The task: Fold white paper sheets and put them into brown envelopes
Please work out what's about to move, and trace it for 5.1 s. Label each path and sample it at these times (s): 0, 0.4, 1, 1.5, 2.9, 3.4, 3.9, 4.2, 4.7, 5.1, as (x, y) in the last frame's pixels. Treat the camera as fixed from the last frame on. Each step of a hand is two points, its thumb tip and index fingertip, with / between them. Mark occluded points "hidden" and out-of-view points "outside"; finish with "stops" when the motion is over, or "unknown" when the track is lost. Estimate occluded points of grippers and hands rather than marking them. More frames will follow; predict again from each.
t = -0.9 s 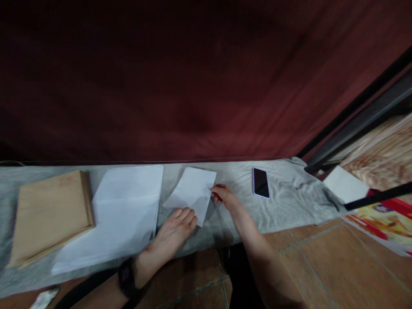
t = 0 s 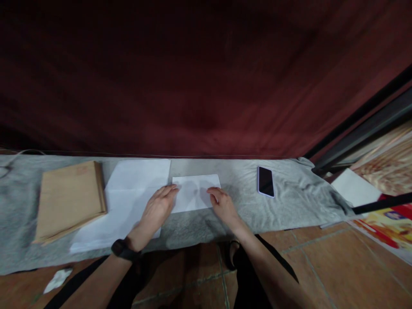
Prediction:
left hand: (174, 199)/(182, 192) (199, 214)/(199, 196) (191, 212)/(188, 195) (189, 207)/(184, 191) (192, 196)/(193, 181) (190, 193)/(189, 180) (185, 192)/(180, 180) (183, 192)/(179, 180) (178, 192)/(174, 177) (174, 180)/(172, 173)
right hand: (212, 196)/(205, 193) (199, 207)/(196, 194) (206, 205)/(208, 191) (216, 197)/(220, 187) (209, 187)/(211, 177) (200, 188)/(202, 179) (211, 187)/(215, 177) (213, 188)/(217, 178) (210, 188)/(213, 178) (199, 197)/(194, 181)

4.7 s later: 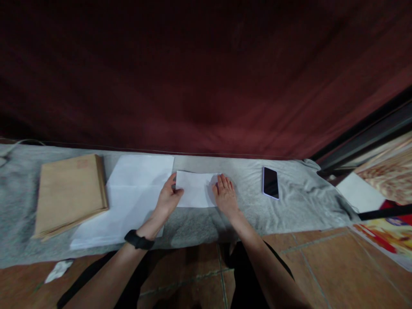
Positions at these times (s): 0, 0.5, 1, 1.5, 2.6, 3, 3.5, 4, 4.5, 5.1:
folded white paper sheet: (200, 189) (202, 184) (214, 176) (204, 187) (201, 191) stops
left hand: (182, 190)/(177, 174) (179, 178)/(177, 170) (200, 194)/(199, 183) (181, 192)/(183, 174) (182, 192)/(183, 177) (205, 208)/(203, 191) (204, 208)/(196, 190) (198, 205)/(194, 189) (202, 202)/(202, 187) (196, 196)/(192, 183)
right hand: (214, 187)/(218, 176) (204, 197)/(199, 180) (230, 181)/(224, 177) (230, 187)/(234, 180) (207, 201)/(201, 192) (207, 204)/(200, 191) (211, 202)/(209, 189) (220, 200)/(220, 188) (210, 199)/(207, 187) (210, 196)/(211, 184)

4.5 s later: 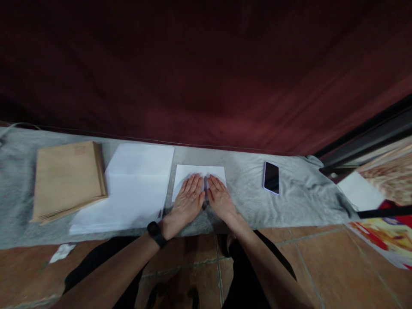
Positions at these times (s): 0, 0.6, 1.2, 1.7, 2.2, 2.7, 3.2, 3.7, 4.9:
left hand: (202, 194)/(202, 179) (196, 188)/(191, 175) (198, 186)/(198, 172) (196, 181)/(195, 168) (193, 181)/(187, 169) (190, 182)/(184, 170) (200, 182)/(198, 170) (196, 180)/(200, 169) (192, 179)/(184, 168)
right hand: (209, 191)/(207, 179) (210, 188)/(211, 177) (211, 183)/(212, 173) (204, 180)/(204, 171) (214, 180)/(217, 171) (217, 181)/(220, 172) (219, 180)/(220, 172) (201, 178)/(201, 169) (225, 179)/(224, 177)

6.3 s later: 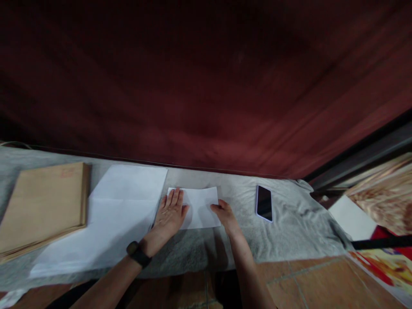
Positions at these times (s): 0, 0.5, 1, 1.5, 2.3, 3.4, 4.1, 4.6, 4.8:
folded white paper sheet: (193, 207) (198, 203) (196, 207) (198, 206) (197, 203) (195, 194) (193, 193) (195, 197) (195, 196)
left hand: (186, 206)/(182, 192) (191, 209)/(191, 195) (199, 213)/(198, 198) (196, 211)/(197, 197) (186, 197)/(185, 184) (183, 182)/(191, 189) (185, 197)/(189, 194) stops
right hand: (213, 206)/(210, 208) (217, 203)/(214, 203) (217, 208)/(213, 206) (217, 208)/(214, 207) (218, 201)/(217, 202) (210, 205)/(207, 207) stops

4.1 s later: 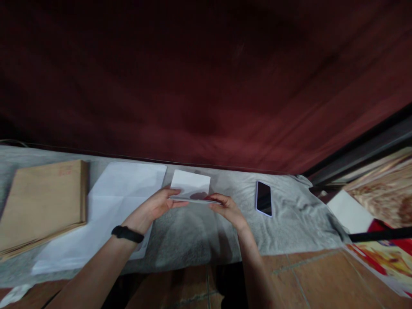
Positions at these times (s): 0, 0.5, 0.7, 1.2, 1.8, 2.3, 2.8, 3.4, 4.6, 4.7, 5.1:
folded white paper sheet: (192, 189) (195, 193) (195, 193) (189, 199) (188, 209) (188, 210) (188, 210) (188, 211) (190, 202) (190, 201) (189, 197)
left hand: (185, 194)/(188, 190) (186, 197)/(191, 191) (186, 196)/(190, 190) (182, 194)/(179, 178) (201, 211)/(206, 199) (199, 205)/(201, 192) (197, 205)/(199, 192) (196, 208)/(201, 197) (172, 230)/(179, 219) (176, 222)/(179, 219) (176, 206)/(175, 211)
right hand: (209, 206)/(206, 201) (208, 199)/(206, 200) (207, 201)/(205, 201) (202, 219)/(196, 212) (203, 221)/(197, 227) (207, 225)/(196, 224) (207, 224)/(197, 225) (206, 226)/(198, 226) (207, 214)/(202, 214) (207, 210)/(204, 212) (205, 200)/(203, 201)

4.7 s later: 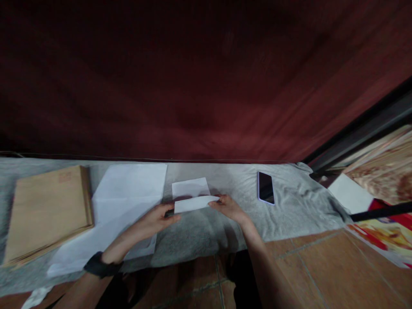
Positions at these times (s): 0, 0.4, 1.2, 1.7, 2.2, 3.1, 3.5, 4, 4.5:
left hand: (181, 217)/(184, 214) (180, 202)/(179, 207) (175, 196)/(174, 199) (174, 196)/(173, 196) (174, 196)/(171, 195) (174, 195)/(172, 195) (174, 195)/(172, 195) (175, 197)/(171, 189) (173, 196)/(175, 191)
right hand: (211, 204)/(208, 206) (208, 194)/(206, 195) (206, 188)/(208, 180) (205, 188)/(207, 179) (205, 188)/(207, 179) (183, 201)/(183, 190) (189, 200)/(189, 188) (198, 196)/(198, 185) (203, 194)/(203, 184)

